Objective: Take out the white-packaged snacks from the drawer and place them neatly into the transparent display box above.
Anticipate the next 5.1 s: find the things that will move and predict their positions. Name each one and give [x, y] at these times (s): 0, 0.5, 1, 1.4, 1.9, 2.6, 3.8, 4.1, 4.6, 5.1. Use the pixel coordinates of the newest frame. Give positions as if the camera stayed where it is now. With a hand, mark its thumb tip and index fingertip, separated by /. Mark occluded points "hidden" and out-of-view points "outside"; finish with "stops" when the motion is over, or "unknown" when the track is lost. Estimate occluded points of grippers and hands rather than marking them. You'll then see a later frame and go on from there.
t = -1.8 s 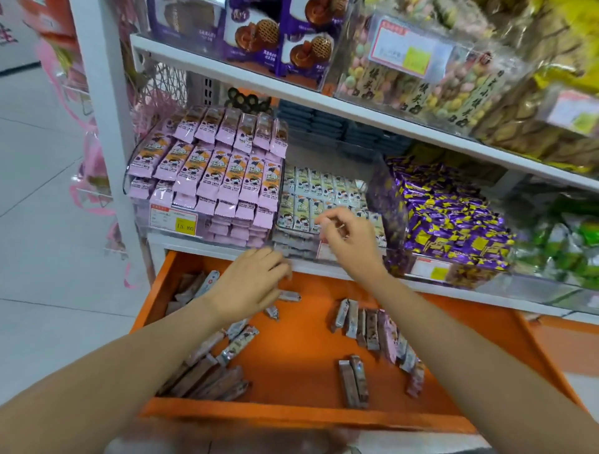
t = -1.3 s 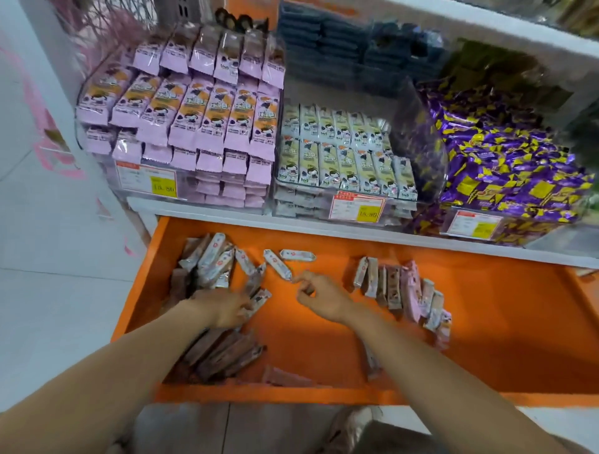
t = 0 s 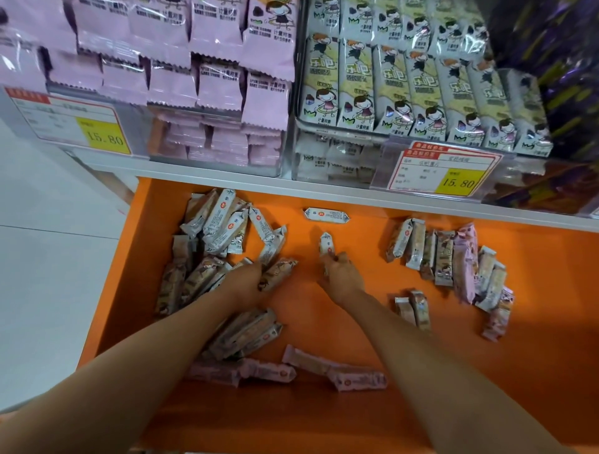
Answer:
white snack bar: [327, 247] [308, 268] [297, 269] [310, 290] [414, 321] [441, 81] [368, 59] stops
white snack bar: [277, 273] [279, 256] [275, 257] [284, 284] [359, 295] [397, 81] [328, 55] stops
white snack bar: hidden hidden hidden hidden hidden [221, 292] [221, 292] [221, 292] [220, 284] [238, 255]
left hand: [270, 291]/[262, 269] [285, 292]/[271, 269] [289, 255]/[284, 249] [307, 288]/[303, 271] [412, 289]/[379, 268] [279, 171]/[294, 48] [170, 271]/[173, 233] [147, 307]/[149, 260] [147, 300]/[160, 249] [160, 253]/[169, 239]
right hand: [319, 278]/[322, 257] [311, 291]/[311, 260] [305, 295]/[311, 249] [325, 308]/[323, 265] [357, 366]/[409, 258] [413, 97]/[472, 50] [224, 263]/[214, 259] [223, 305]/[219, 280] [202, 302]/[212, 293] [237, 267]/[248, 261]

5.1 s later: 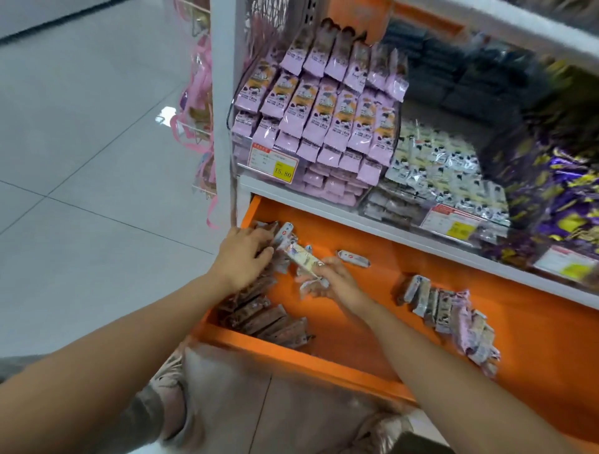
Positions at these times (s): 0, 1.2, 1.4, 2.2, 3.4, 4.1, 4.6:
white snack bar: [305, 262] [505, 169] [498, 160] [472, 156] [486, 162] stops
white snack bar: [311, 280] [311, 280] [311, 280] [311, 280] [311, 280] [340, 298] [344, 298]
white snack bar: hidden hidden hidden hidden [295, 323] [289, 301] [301, 290]
left hand: [273, 243]/[270, 239] [400, 200]/[408, 175] [399, 201]/[412, 172] [386, 205]/[406, 179] [274, 337]/[296, 321] [284, 317]/[288, 310] [303, 296]/[300, 282]
right hand: [310, 266]/[317, 264] [519, 169]/[528, 175] [512, 159]/[522, 163] [473, 152]/[466, 148] [317, 290]/[312, 272] [336, 298]/[339, 289] [340, 302]/[349, 288]

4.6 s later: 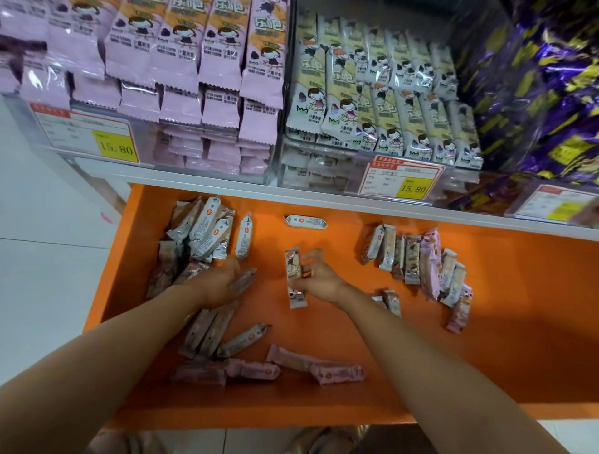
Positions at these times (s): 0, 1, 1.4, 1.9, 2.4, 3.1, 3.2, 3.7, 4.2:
white snack bar: [295, 277] [300, 273] [300, 284] [303, 292] [302, 280] [430, 124] [422, 108] [400, 111] [401, 114]
white snack bar: [241, 281] [261, 283] [271, 286] [277, 292] [278, 286] [394, 121] [389, 107] [370, 103] [369, 103]
left hand: [244, 289]/[238, 271] [275, 278]/[270, 269] [274, 284]/[275, 282] [285, 285]/[275, 275] [296, 274]/[268, 256] [318, 168]/[335, 77] [309, 169]/[334, 73] [291, 179]/[316, 109] [265, 254]/[276, 239]
right hand: [291, 284]/[300, 263] [291, 298]/[291, 267] [298, 303]/[287, 290] [307, 317]/[301, 295] [303, 334]/[311, 283] [413, 140]/[452, 107] [410, 114]/[446, 89] [355, 104]/[389, 96] [340, 246]/[336, 254]

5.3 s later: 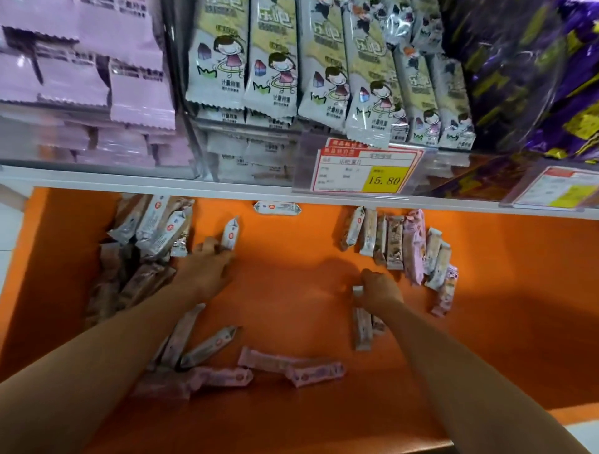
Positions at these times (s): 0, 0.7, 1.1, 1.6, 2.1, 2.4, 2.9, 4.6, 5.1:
white snack bar: [229, 235] [240, 249] [237, 248] [199, 276] [200, 297] [194, 297] [202, 293] [407, 75] [407, 75]
white snack bar: [361, 318] [328, 293] [307, 264] [273, 277] [231, 293] [227, 291] [252, 293] [449, 84] [449, 84]
left hand: [231, 273]/[236, 253] [244, 275]/[233, 262] [234, 252]/[241, 251] [211, 266]/[207, 254] [207, 305]/[204, 278] [207, 305]/[203, 274] [249, 289]/[244, 271] [267, 270]/[280, 258] unknown
right hand: [350, 293]/[363, 281] [324, 287]/[332, 278] [312, 249]/[299, 253] [257, 265]/[251, 248] [235, 308]/[224, 267] [223, 305]/[229, 270] [194, 392]/[250, 285] [333, 255]/[326, 265] [338, 249]/[341, 233]

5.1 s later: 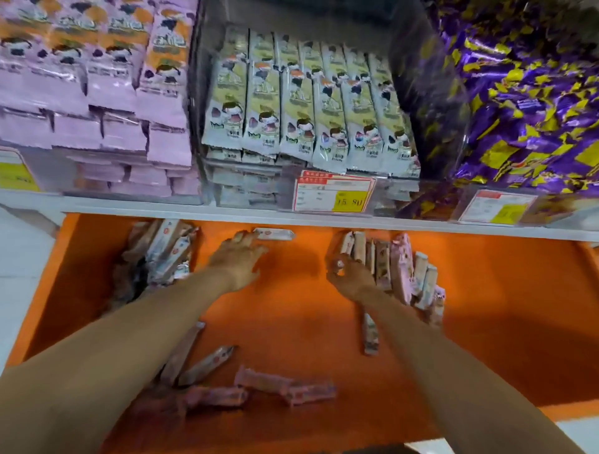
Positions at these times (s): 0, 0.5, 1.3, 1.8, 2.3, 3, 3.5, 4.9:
white snack bar: [273, 234] [279, 235] [278, 257] [270, 272] [256, 315] [267, 329] [350, 283] [328, 149]
white snack bar: [345, 249] [342, 252] [317, 264] [295, 257] [275, 277] [296, 293] [382, 262] [419, 132]
right hand: [329, 270]/[332, 257] [326, 270]/[328, 261] [318, 281]/[317, 276] [295, 282]/[302, 256] [295, 305]/[287, 273] [306, 329]/[294, 292] [341, 317]/[389, 233] [422, 153]/[431, 147]

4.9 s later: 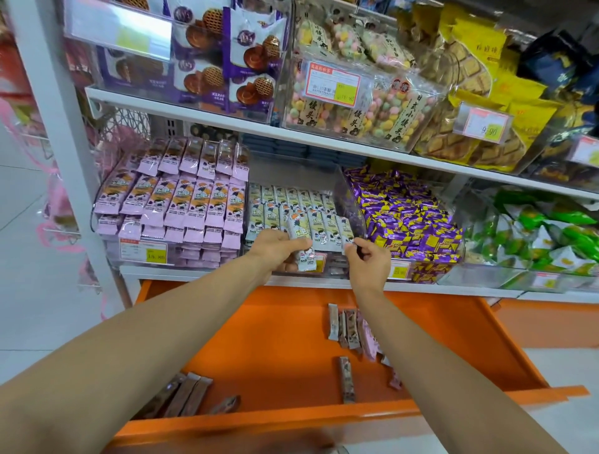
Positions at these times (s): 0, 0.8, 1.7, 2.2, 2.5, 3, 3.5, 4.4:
white snack bar: [301, 240] [294, 221] [259, 193] [253, 196] [253, 196] [253, 196] hidden hidden
white snack bar: hidden hidden hidden hidden hidden [191, 301] [209, 312] [216, 334]
white snack bar: hidden hidden hidden hidden hidden [200, 313] [207, 331] [220, 365]
left hand: [311, 241]/[300, 248] [271, 210]/[266, 222] [235, 230]/[238, 210] [227, 269]/[230, 262] [207, 323]/[208, 318] [200, 342]/[202, 316] [207, 342]/[210, 335] [208, 340]/[210, 331]
right hand: [347, 242]/[353, 239] [301, 231]/[312, 219] [256, 191]/[258, 188] [255, 219]/[246, 225] [253, 298]/[248, 303] [256, 351]/[260, 336] [259, 362]/[262, 345] [233, 373]/[237, 362]

